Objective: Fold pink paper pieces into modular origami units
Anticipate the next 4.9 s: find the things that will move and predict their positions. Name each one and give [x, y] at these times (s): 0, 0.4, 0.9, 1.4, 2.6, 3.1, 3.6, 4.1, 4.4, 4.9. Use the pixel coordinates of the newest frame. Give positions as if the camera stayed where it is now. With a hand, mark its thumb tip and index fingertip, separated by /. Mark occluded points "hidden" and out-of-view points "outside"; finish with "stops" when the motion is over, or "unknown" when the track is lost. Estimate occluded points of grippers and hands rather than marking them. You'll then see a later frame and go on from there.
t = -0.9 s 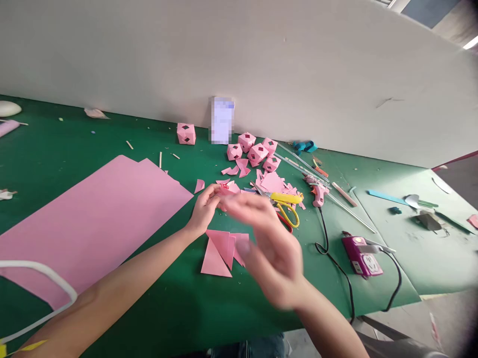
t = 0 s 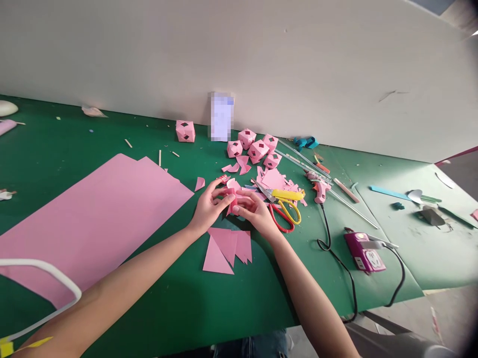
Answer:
left hand: [234, 193]/[225, 178] [228, 195]/[225, 179] [231, 193]/[222, 179] [229, 189]/[223, 180] [242, 206]/[235, 187] [241, 206]/[234, 187] [241, 207]/[235, 191] [243, 210]/[236, 191] [243, 211]/[236, 192] [242, 205]/[229, 187]
right hand: [233, 208]/[236, 193] [237, 204]/[238, 193] [244, 201]/[240, 186] [234, 207]/[232, 204] [239, 200]/[244, 200] [237, 202]/[241, 201] stops

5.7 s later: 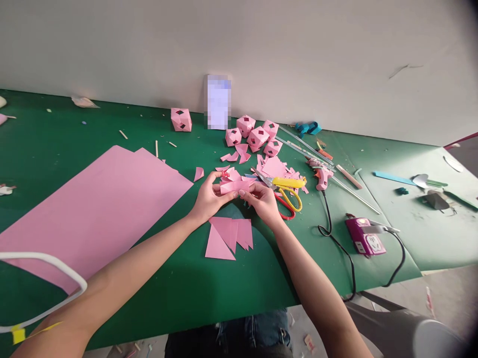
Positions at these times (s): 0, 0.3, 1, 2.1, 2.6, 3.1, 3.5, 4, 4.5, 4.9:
left hand: [240, 193]/[228, 177] [241, 194]/[228, 179] [239, 188]/[224, 176] [236, 186]/[222, 174] [228, 175]/[226, 173] [235, 182]/[228, 171] [234, 189]/[229, 171] [234, 186]/[223, 168] [233, 186]/[224, 168] [227, 183]/[222, 169]
right hand: [238, 191]/[244, 197] [238, 191]/[246, 198] [242, 187]/[248, 194] [245, 184]/[250, 192] [243, 188]/[241, 187] [240, 188]/[240, 179] [245, 184]/[241, 183] [241, 189]/[245, 185] stops

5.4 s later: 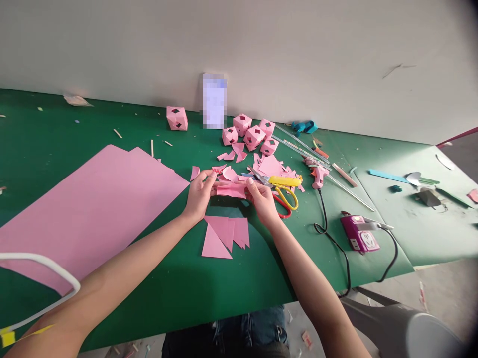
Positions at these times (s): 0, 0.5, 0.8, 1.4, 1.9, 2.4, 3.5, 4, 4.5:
left hand: [217, 170]/[219, 174] [217, 172]/[221, 173] [231, 188]/[225, 176] [231, 189]/[228, 179] [230, 182]/[225, 175] [228, 181]/[226, 172] [230, 187]/[225, 175] stops
right hand: [248, 178]/[241, 193] [240, 182]/[237, 188] [239, 185]/[239, 181] [240, 184]/[241, 183] [235, 189]/[234, 192] [229, 195]/[230, 192] [235, 184]/[236, 189] stops

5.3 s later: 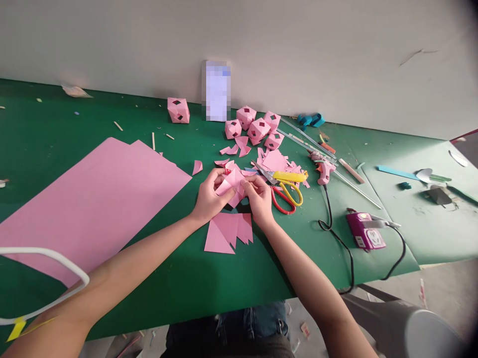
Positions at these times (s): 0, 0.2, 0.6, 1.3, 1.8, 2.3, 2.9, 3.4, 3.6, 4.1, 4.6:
creased pink origami paper: [232, 184] [230, 184] [228, 181] [226, 179] [226, 178] [227, 175] [227, 174] [229, 177] stops
left hand: [237, 189]/[229, 174] [235, 187]/[229, 173] [232, 183]/[225, 170] [228, 179]/[221, 167] [230, 179]/[222, 167] [230, 178]/[220, 167] [229, 176]/[220, 166] [232, 183]/[225, 169] stops
right hand: [242, 180]/[243, 186] [243, 177]/[244, 187] [235, 181]/[237, 193] [233, 184]/[235, 195] [229, 188]/[232, 195] [234, 183]/[239, 191] [243, 178]/[240, 185] [236, 183]/[238, 187] [236, 182]/[242, 188] stops

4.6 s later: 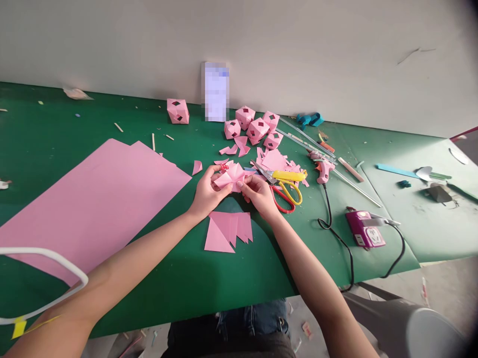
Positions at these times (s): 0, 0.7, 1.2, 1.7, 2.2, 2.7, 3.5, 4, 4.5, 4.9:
right hand: [237, 181]/[242, 188] [239, 179]/[241, 184] [242, 177]/[242, 183] [238, 179]/[239, 188] [234, 182]/[238, 192] [233, 184]/[238, 193] [231, 185]/[233, 191] [236, 180]/[243, 189] [235, 182]/[238, 186] [228, 188]/[233, 196]

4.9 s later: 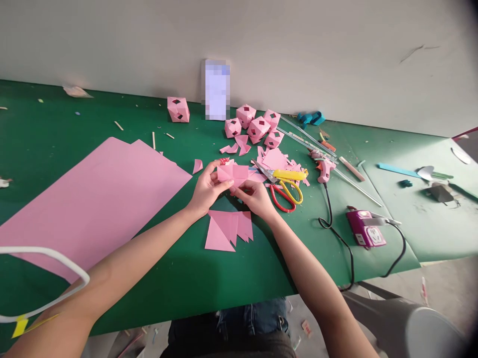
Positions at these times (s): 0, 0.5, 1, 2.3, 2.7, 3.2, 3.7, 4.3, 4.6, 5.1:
left hand: [235, 181]/[227, 162] [236, 180]/[227, 164] [237, 182]/[230, 163] [234, 175]/[223, 162] [235, 178]/[226, 169] [236, 184]/[230, 172] [237, 185]/[231, 176] [233, 177]/[223, 168] [239, 184]/[231, 173] [238, 183]/[229, 170]
right hand: [229, 187]/[234, 194] [228, 186]/[232, 195] [228, 188]/[231, 195] [230, 183]/[232, 193] [230, 184]/[233, 192] [249, 172]/[246, 184] [248, 174]/[244, 185] [238, 182]/[237, 181] [238, 181]/[241, 185] [239, 181]/[239, 185]

